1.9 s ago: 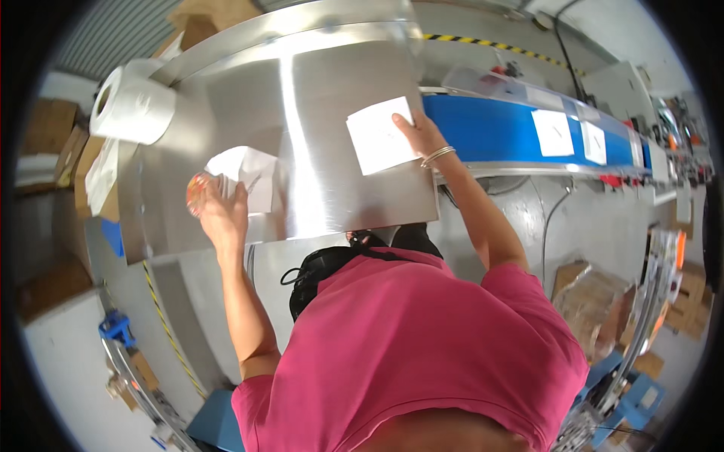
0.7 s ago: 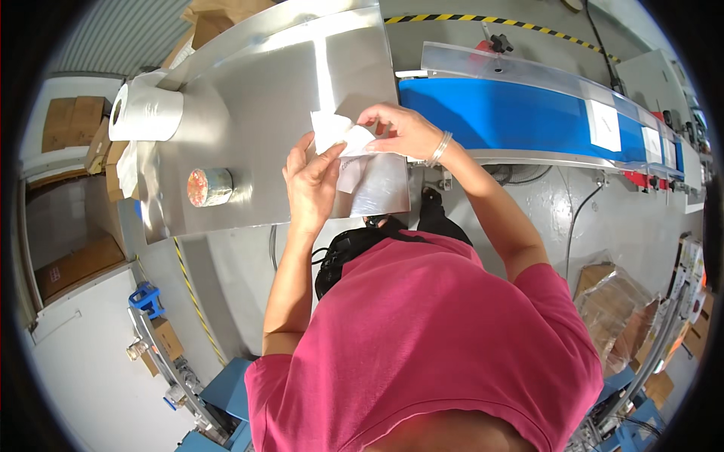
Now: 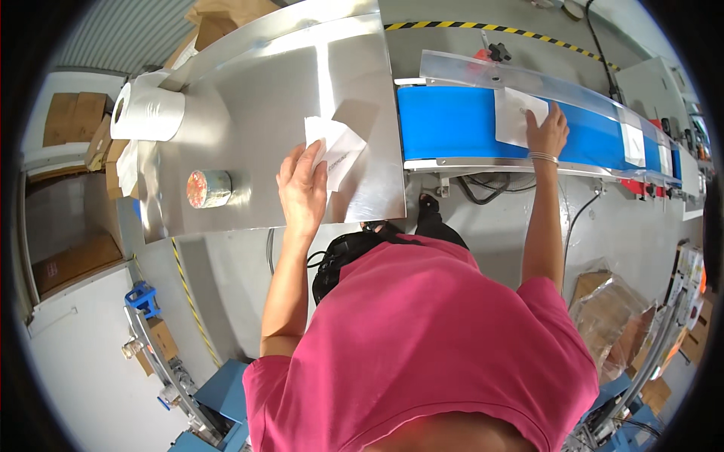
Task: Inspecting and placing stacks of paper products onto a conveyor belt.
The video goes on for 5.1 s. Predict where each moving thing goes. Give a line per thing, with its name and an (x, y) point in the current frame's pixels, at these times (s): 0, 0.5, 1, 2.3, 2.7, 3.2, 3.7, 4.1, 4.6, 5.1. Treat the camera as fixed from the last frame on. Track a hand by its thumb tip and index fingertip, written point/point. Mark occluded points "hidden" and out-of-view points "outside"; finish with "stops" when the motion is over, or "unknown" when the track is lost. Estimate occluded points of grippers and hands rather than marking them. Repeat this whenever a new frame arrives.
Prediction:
stack of white napkins: hidden (346, 145) (463, 119) (666, 203) (666, 203) hidden hidden hidden hidden hidden
stack of white napkins: (336, 153) (326, 146) (324, 148) (549, 118) (607, 139) hidden hidden hidden hidden hidden
left hand: (321, 166)/(319, 144) (323, 165)/(325, 150) (311, 152)/(300, 132) (375, 157)/(374, 139) (355, 180)/(358, 172) (379, 197)/(400, 177) (402, 232)/(412, 220) (376, 388)/(382, 386) (392, 433)/(399, 437) outside
right hand: (526, 111)/(547, 102) (359, 151)/(348, 126) (460, 103)/(470, 108) (565, 118)/(588, 121) (493, 200)/(513, 200) (372, 242)/(376, 241) (350, 308)/(349, 308) (328, 353)/(328, 349) (355, 398)/(354, 393) outside

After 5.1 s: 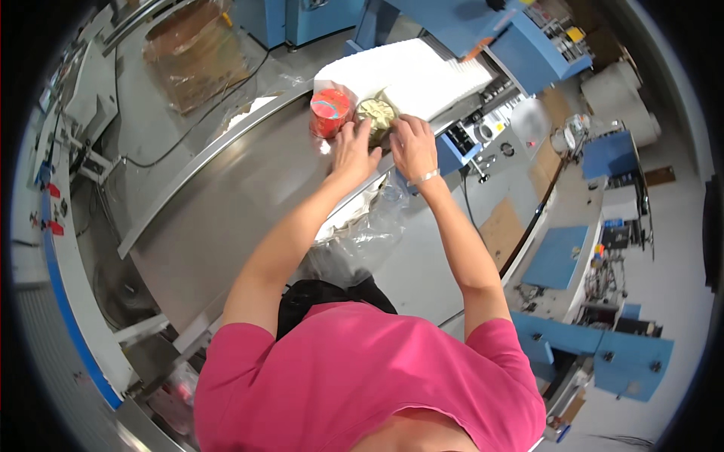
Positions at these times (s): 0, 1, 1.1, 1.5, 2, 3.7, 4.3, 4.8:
gold wrapped can: (374, 119) (372, 136) stops
red can: (330, 112) (330, 112) (330, 112) (330, 112) (322, 112) (290, 111) stops
left hand: (376, 150)/(366, 119) (378, 159)/(364, 127) (384, 159)/(369, 127) (384, 154)/(367, 122) (333, 130)/(314, 105) (291, 181)/(282, 166) (284, 176)/(281, 168) (373, 62)/(387, 53)
right hand: (396, 140)/(397, 126) (402, 139)/(393, 113) (402, 141)/(392, 113) (405, 148)/(395, 114) (413, 138)/(414, 106) (410, 153)/(412, 160) (413, 146)/(419, 161) (412, 145)/(417, 160)

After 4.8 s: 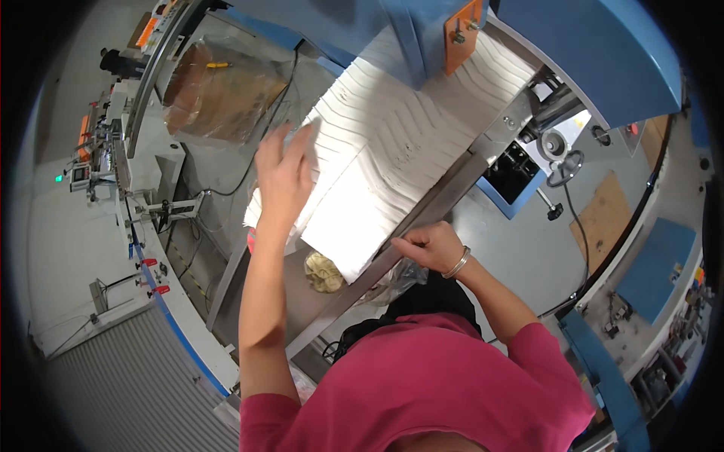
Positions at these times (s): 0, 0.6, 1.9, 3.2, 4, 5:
left hand: (299, 158)/(308, 132) (308, 126)/(335, 97) (320, 135)/(340, 105) (325, 128)/(340, 100) (334, 130)/(338, 113) (343, 127)/(344, 116)
right hand: (397, 246)/(412, 255) (398, 245)/(413, 254) (356, 95)/(367, 90) (365, 96)/(375, 89) (355, 105)/(368, 93) (365, 106)/(358, 94)

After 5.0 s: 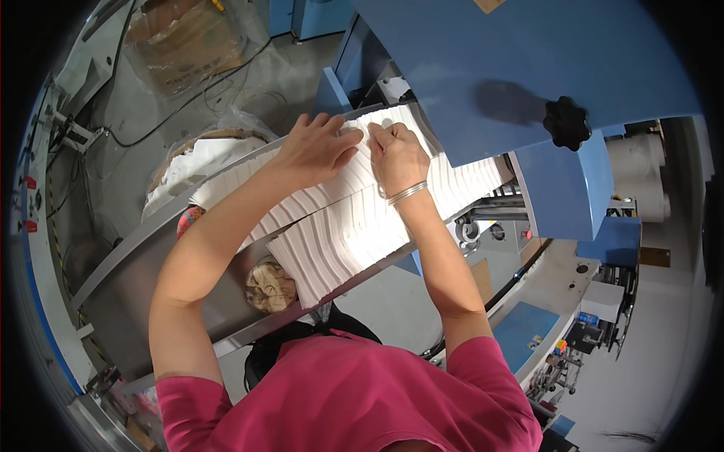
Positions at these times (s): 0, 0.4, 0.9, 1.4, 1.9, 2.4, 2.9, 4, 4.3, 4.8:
stack of white napkins: hidden hidden (374, 136) (467, 196) (277, 340) (174, 442) (158, 445) outside stops
left hand: (347, 149)/(352, 140) (346, 148)/(351, 140) (348, 147)/(356, 135) (357, 144)/(368, 121) (150, 319)/(240, 263) (140, 433)/(138, 399) (143, 432)/(136, 409) (152, 442)/(135, 415) (150, 430)/(143, 408) (151, 432)/(143, 411)
right hand: (373, 143)/(373, 130) (368, 142)/(376, 135) (376, 139)/(392, 137) (507, 208)/(507, 212) (329, 361)/(348, 351) outside outside outside outside outside

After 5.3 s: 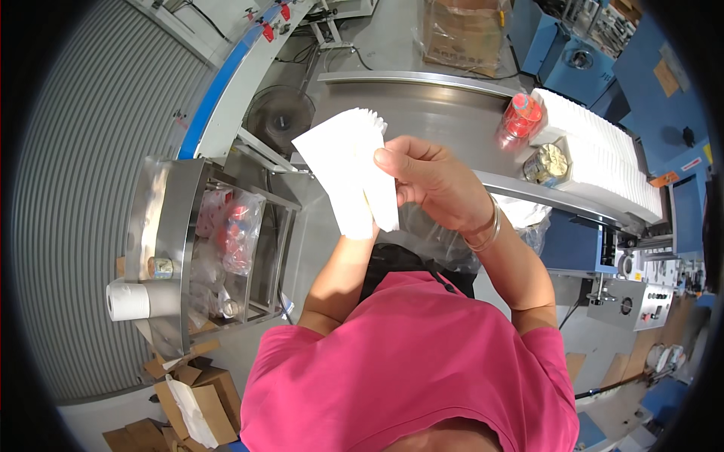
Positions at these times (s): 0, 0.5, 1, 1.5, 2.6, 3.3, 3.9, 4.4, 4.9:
stack of white napkins: (351, 169) (375, 156) (372, 162) (366, 153) (374, 155) (365, 167) (377, 162) (313, 203) (209, 212)
left hand: (365, 149)/(373, 137) (352, 143)/(373, 127) (346, 145)/(372, 122) (346, 138)/(369, 120) (359, 142)/(372, 121) (355, 147)/(385, 132) (344, 162)/(349, 149) (282, 203)/(273, 195) (197, 225)/(201, 223)
right hand: (383, 156)/(372, 168) (399, 145)/(409, 114) (392, 144)/(409, 110) (392, 155)/(410, 95) (406, 144)/(414, 105) (401, 154)/(402, 119) (397, 132)/(398, 108) (303, 180)/(298, 166) (218, 241)/(202, 231)

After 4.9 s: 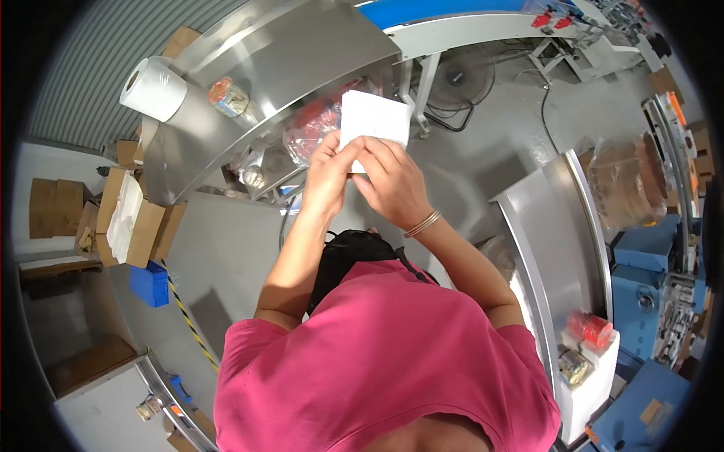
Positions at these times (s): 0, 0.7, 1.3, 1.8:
stack of white napkins: (374, 128) (339, 87) (398, 25) (445, 2)
left hand: (356, 135)/(360, 135) (324, 69)/(327, 65) (383, 12)/(381, 13) (370, 20)/(374, 24)
right hand: (362, 178)/(358, 150) (341, 64)/(342, 67) (409, 7)/(413, 16) (468, 6)/(479, 6)

